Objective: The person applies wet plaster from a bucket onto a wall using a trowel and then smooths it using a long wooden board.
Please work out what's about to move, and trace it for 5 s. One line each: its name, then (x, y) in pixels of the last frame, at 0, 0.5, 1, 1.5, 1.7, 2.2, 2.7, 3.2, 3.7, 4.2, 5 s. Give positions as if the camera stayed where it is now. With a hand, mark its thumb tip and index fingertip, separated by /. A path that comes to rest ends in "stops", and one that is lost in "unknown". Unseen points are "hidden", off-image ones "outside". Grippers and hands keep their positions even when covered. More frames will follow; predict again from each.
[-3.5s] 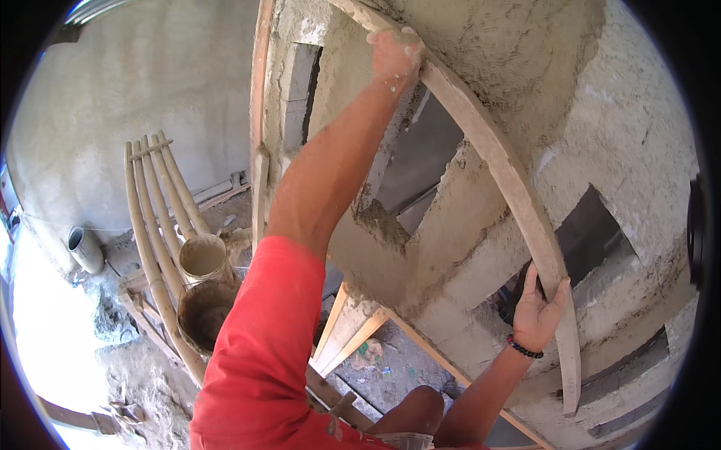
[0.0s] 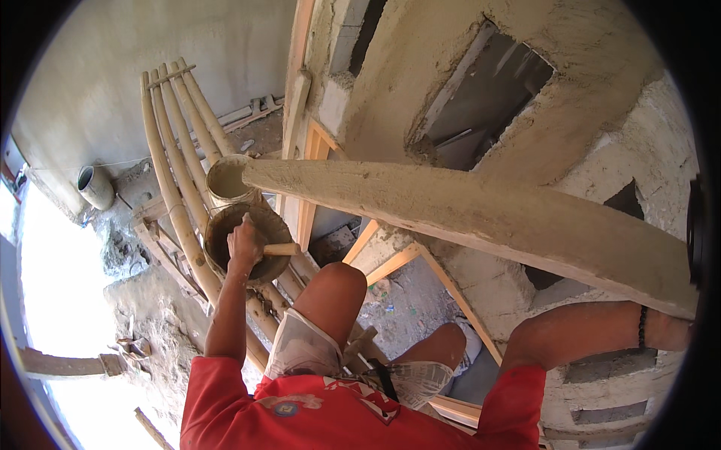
long wooden board: (496, 216) (488, 248) (489, 258) (515, 255) (532, 273) (506, 235) (507, 224) (589, 148) (627, 118) (638, 121) (615, 124)
left hand: (259, 236)/(252, 219) (385, 191)/(406, 194) (456, 217)/(451, 211) (448, 182)/(446, 178) (459, 178)/(461, 176) (483, 189)/(466, 183) (497, 188)/(479, 181) (565, 68)/(541, 65) (557, 4)/outside (584, 12)/(572, 14) (586, 30)/(576, 34)

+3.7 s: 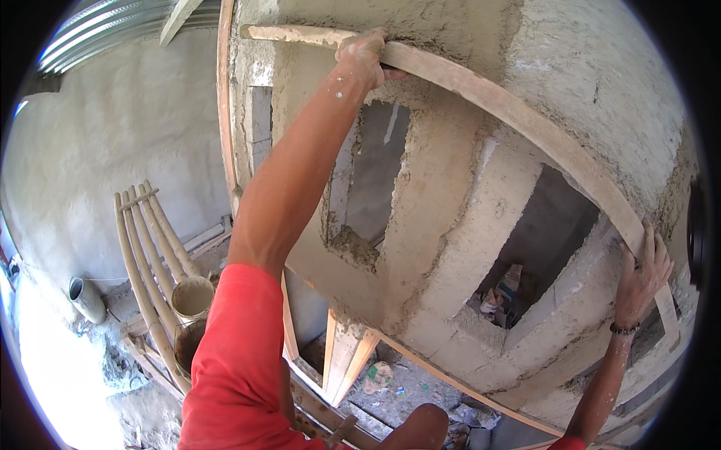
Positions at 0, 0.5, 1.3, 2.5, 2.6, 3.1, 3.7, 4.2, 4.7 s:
long wooden board: (501, 103) (515, 96) (487, 122) outside outside hidden hidden outside (310, 7)
left hand: (387, 37)/(368, 48) (410, 26)/(407, 37) (409, 45)/(406, 56) outside outside outside outside (285, 150)/(317, 169) (194, 298)/(216, 286)
right hand: (631, 249)/(648, 225) (646, 260)/(664, 239) (641, 275)/(656, 260) unknown

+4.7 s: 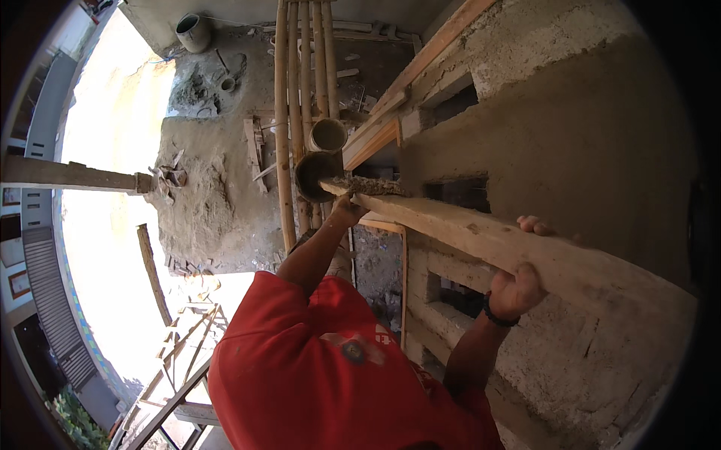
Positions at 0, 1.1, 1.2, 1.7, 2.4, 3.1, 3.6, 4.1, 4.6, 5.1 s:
long wooden board: (462, 228) (475, 328) (485, 326) (538, 300) (568, 290) (613, 303) (627, 315) (660, 316) (570, 304) (631, 289)
left hand: (351, 190)/(364, 191) (420, 227)/(426, 229) (447, 225)/(451, 224) (548, 248)/(539, 235) (586, 233)/(578, 220) (649, 224)/(636, 208) (665, 243)/(655, 232) unknown
right hand: (535, 278)/(584, 238) (518, 439)/(528, 437) (499, 440)/(506, 446) (503, 436)/(503, 446) (509, 417)/(517, 427) (532, 427)/(542, 435) (538, 442)/(547, 449) (583, 432)/(596, 438) (515, 421)/(528, 422) (548, 429)/(559, 433)

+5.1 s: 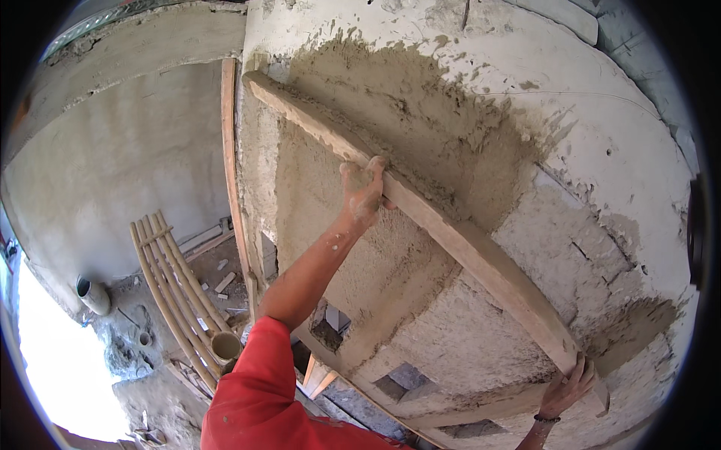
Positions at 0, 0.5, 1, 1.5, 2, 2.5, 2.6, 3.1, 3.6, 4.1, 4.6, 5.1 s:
long wooden board: (453, 234) (493, 176) (493, 196) (524, 152) (482, 253) (514, 148) (514, 150) (512, 181) (492, 198) (439, 291) (420, 336) (416, 306)
left hand: (380, 160)/(378, 160) (373, 79)/(377, 88) (420, 119)/(416, 128) (382, 43)/(384, 53) (404, 169)/(403, 182) (376, 47)/(379, 55) (375, 49)/(378, 57) (387, 76)/(386, 86) (379, 98)/(381, 112) (382, 227)/(375, 228) (375, 303)/(367, 299) (375, 263)/(362, 261)
right hand: (569, 367)/(585, 354) (605, 329)/(623, 304) (612, 350)/(630, 332) (627, 307)/(644, 281) (594, 366)/(609, 350) (627, 307)/(643, 279) (625, 307)/(641, 277) (620, 326)/(636, 302) (603, 338)/(618, 315) (545, 397)/(557, 381) (522, 419)/(534, 401) (518, 407)/(531, 389)

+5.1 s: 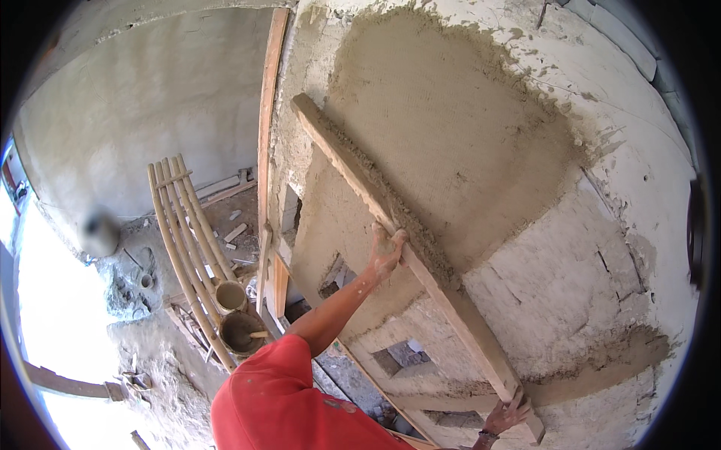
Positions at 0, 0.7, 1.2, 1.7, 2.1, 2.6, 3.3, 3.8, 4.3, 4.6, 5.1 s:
long wooden board: (434, 281) (467, 181) (488, 169) (416, 266) (391, 277) (430, 230) (567, 154) (492, 244) (415, 324) (393, 356) (346, 355)
left hand: (403, 230)/(389, 227) (432, 103)/(409, 105) (437, 79)/(415, 85) (375, 214)/(363, 216) (364, 241)/(355, 238) (392, 162)/(375, 163) (473, 19)/(476, 34) (434, 147)/(430, 155) (375, 269)/(365, 268) (336, 307)/(336, 306) (282, 333)/(292, 331)
right hand: (507, 403)/(523, 388) (536, 363)/(557, 348) (550, 353)/(569, 341) (501, 387)/(517, 368) (476, 389)/(485, 372) (499, 375)/(517, 358) (614, 340)/(635, 324) (549, 381)/(568, 365) (502, 419)/(517, 402) (516, 438)/(524, 413) (519, 383)/(497, 354)

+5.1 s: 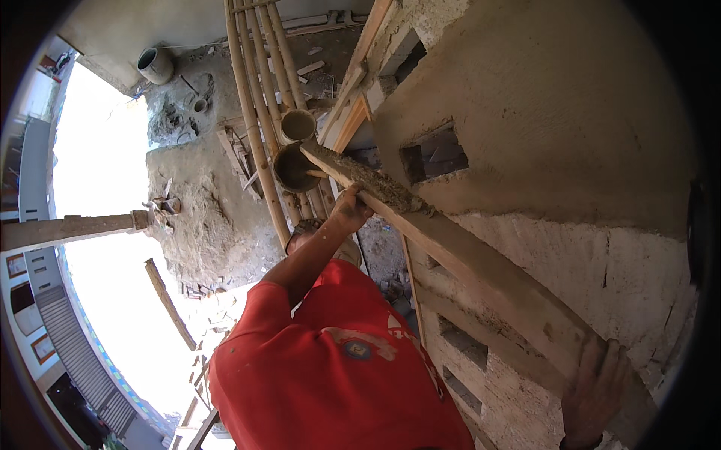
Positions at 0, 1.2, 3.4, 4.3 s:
long wooden board: (445, 242) (374, 144) (403, 183) (451, 246)
left hand: (358, 183)/(370, 184) (321, 160)/(329, 153) (281, 168)/(275, 164) (367, 169)/(387, 178)
right hand: (589, 369)/(598, 332) (466, 119)/(435, 79) (640, 262)/(642, 206) (574, 403)/(599, 375)

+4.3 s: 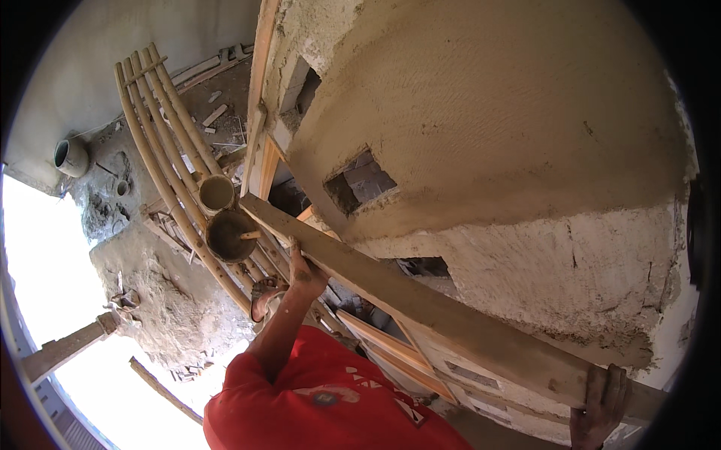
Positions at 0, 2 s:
long wooden board: (411, 304) (565, 198)
left hand: (299, 236)/(322, 234) (569, 111)/(554, 108)
right hand: (575, 393)/(592, 366) (563, 354)/(576, 350)

